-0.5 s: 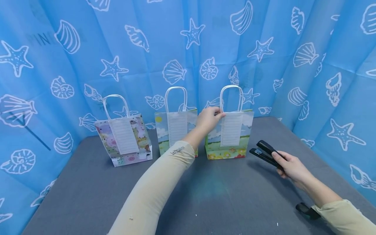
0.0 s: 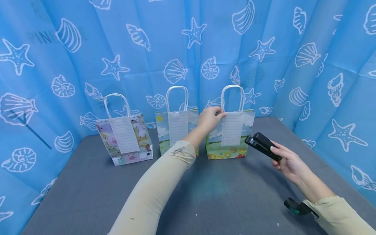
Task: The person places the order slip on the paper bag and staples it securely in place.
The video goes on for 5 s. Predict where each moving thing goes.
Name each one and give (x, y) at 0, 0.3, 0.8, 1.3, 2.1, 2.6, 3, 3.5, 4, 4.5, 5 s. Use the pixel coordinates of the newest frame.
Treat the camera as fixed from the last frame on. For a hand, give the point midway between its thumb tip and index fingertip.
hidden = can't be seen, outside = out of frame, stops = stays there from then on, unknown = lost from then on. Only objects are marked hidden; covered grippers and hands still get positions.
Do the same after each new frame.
black stapler: (264, 146) (260, 140) (259, 132) (261, 136) (267, 128) (249, 101) (240, 101) (235, 105) stops
left hand: (229, 116) (229, 116) (229, 116) (229, 116) (229, 116) (229, 115) (229, 116) (229, 117) (228, 116) (233, 117) (237, 119)
right hand: (274, 145) (273, 140) (270, 132) (270, 130) (273, 121) (252, 101) (242, 103) (238, 106) (237, 104) stops

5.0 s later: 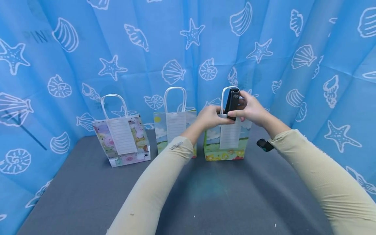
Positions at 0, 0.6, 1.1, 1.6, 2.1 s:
black stapler: (232, 104) (231, 105) (250, 95) (275, 113) hidden
left hand: (235, 120) (233, 120) (226, 114) (222, 111) unknown
right hand: (234, 104) (233, 105) (254, 93) (285, 103) unknown

